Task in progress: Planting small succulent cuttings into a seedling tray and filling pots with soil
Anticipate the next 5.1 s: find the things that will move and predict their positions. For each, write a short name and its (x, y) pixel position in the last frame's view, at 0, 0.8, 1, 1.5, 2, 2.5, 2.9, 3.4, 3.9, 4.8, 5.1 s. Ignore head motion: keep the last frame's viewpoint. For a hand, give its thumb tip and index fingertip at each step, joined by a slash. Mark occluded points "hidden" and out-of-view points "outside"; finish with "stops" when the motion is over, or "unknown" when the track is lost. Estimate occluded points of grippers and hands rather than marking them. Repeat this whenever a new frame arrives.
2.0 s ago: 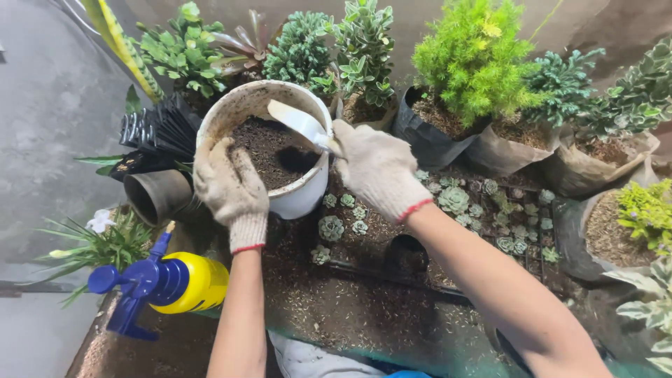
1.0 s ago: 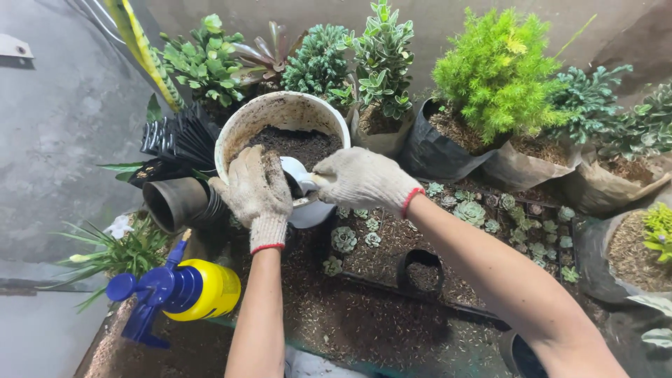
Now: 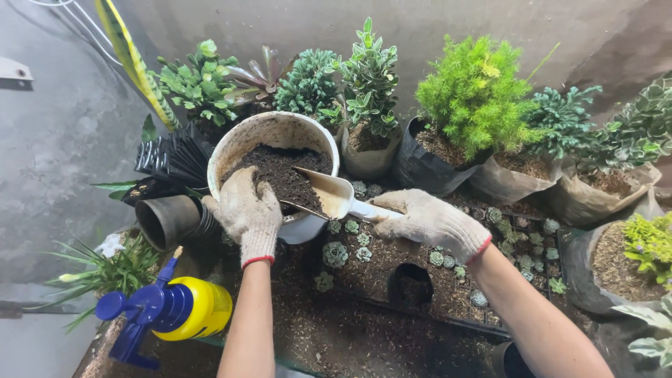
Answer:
white plastic scoop: (338, 200) (456, 269) (484, 291) (449, 278) (448, 281) (458, 282) (470, 276) (430, 228) (318, 188) (287, 155) (271, 171)
left hand: (264, 185)/(255, 167) (298, 237)/(265, 214) (333, 277)/(315, 251) (409, 291)/(392, 268) (434, 290)/(398, 249) (417, 289)/(398, 245) (414, 285)/(392, 251) (400, 277)/(390, 259) (407, 285)/(391, 268) (252, 183)/(230, 165) (252, 180)/(234, 166)
right hand: (375, 232)/(369, 222) (500, 300)/(485, 276) (546, 313)/(521, 286) (494, 276)/(476, 264) (502, 274)/(488, 279) (507, 279)/(495, 282) (526, 281)/(523, 287) (488, 248)/(473, 215) (340, 200)/(335, 181) (317, 157)/(318, 160) (305, 171)/(307, 172)

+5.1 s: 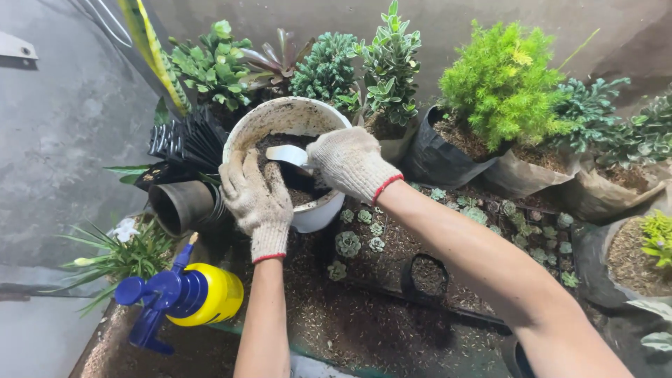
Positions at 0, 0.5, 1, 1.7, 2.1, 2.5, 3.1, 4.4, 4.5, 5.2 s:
white plastic scoop: (291, 158) (311, 180) (341, 189) (384, 207) (460, 252) (482, 275) (479, 273) (421, 189) (393, 177) (317, 186)
left hand: (272, 167)/(252, 151) (282, 165)/(264, 150) (277, 158)/(252, 145) (284, 171)/(261, 155) (286, 214)/(255, 202) (446, 305)/(401, 249) (448, 298)/(424, 253) (418, 272)/(411, 251) (419, 266)/(412, 248) (418, 262)/(417, 248)
right hand: (325, 158)/(327, 159) (345, 199)/(338, 184) (384, 222)/(376, 190) (430, 246)/(424, 220) (510, 290)/(507, 259) (556, 301)/(533, 271) (541, 293)/(531, 274) (492, 221)/(478, 195) (454, 210)/(441, 183) (425, 260)/(424, 247)

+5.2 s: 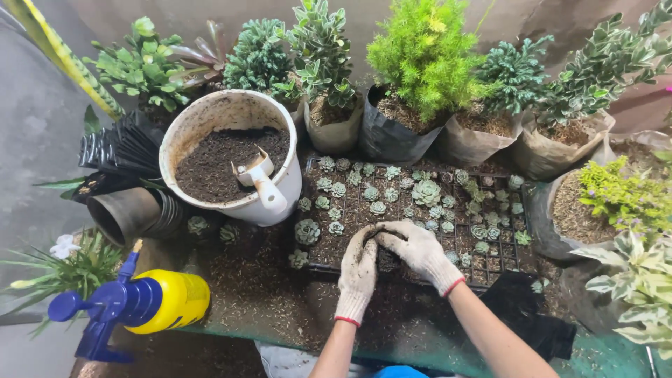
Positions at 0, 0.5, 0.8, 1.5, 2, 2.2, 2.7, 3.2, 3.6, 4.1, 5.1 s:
left hand: (371, 238)/(372, 226) (369, 243)/(371, 229) (369, 245)/(374, 230) (362, 253)/(362, 239) (370, 235)/(373, 216) (368, 244)/(360, 226) (377, 250)/(366, 234) (377, 244)/(371, 231) (378, 238)/(377, 223) (373, 258)/(359, 241) (374, 260)/(357, 243)
right hand: (378, 235)/(379, 224) (380, 238)/(379, 232) (381, 238)/(379, 235) (393, 242)/(396, 234) (399, 259)/(406, 260) (394, 249)/(401, 226) (388, 240)/(385, 228) (381, 240)/(382, 230) (390, 240)/(391, 236) (379, 242)/(376, 228) (380, 241)/(374, 228)

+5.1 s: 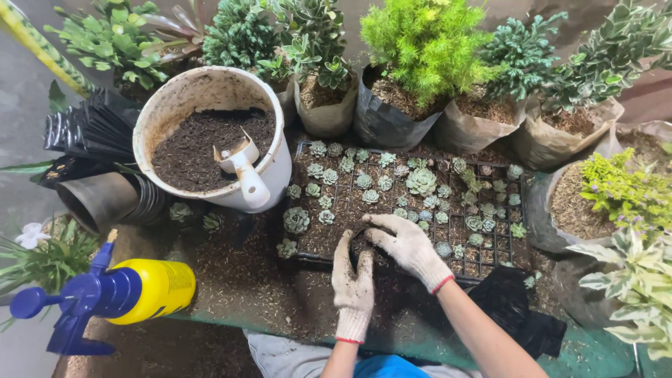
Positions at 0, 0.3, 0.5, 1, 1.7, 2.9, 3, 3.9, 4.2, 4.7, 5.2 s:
left hand: (363, 253)/(346, 235) (361, 245)/(355, 228) (365, 243)/(369, 228) (368, 249)/(352, 231) (371, 233)/(374, 221) (357, 244)/(358, 234) (357, 243)/(358, 235) (356, 240)/(356, 232) (355, 238)/(355, 231) (351, 240)/(342, 224) (348, 233)/(349, 222)
right hand: (370, 233)/(364, 219) (371, 235)/(367, 228) (380, 239)/(380, 230) (369, 234)/(366, 224) (387, 233)/(385, 226) (370, 238)/(366, 231) (371, 238)/(366, 232) (364, 235)/(361, 224) (366, 237)/(361, 227) (370, 233)/(370, 225) (355, 231)/(355, 220)

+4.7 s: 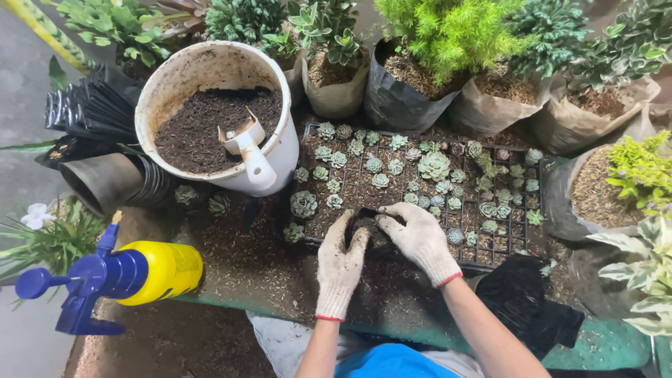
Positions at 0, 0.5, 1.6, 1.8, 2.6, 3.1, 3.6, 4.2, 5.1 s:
right hand: (380, 219)/(380, 210) (364, 217)/(365, 206) (370, 222)/(367, 213) (372, 221)/(369, 212) (367, 221)/(369, 212) (377, 216)/(378, 207) (367, 218)/(371, 209) (376, 213)/(380, 202) (388, 216)/(388, 210)

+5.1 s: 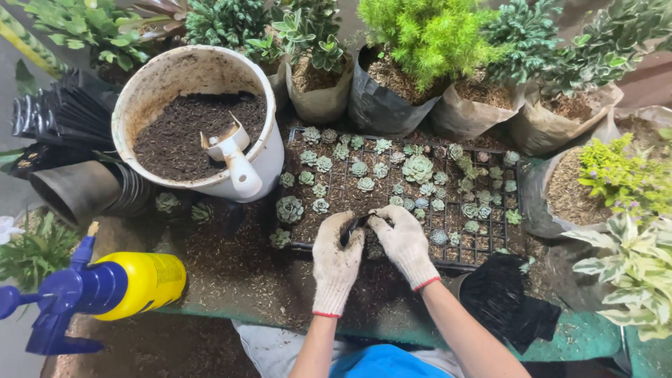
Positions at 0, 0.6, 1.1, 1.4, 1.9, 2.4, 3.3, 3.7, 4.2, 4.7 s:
left hand: (358, 228)/(350, 212) (348, 223)/(350, 216) (357, 220)/(361, 215) (346, 223)/(345, 212) (345, 238)/(339, 219) (354, 232)/(343, 217) (363, 237)/(350, 213) (346, 231)/(344, 215) (345, 233)/(345, 217) (340, 234)/(335, 211)
right hand: (374, 218)/(374, 213) (358, 219)/(359, 210) (374, 219)/(373, 210) (379, 213)/(379, 203) (367, 240)/(367, 205) (357, 224)/(361, 198) (359, 217)/(355, 207) (363, 213)/(356, 203) (371, 233)/(370, 195) (381, 226)/(375, 201)

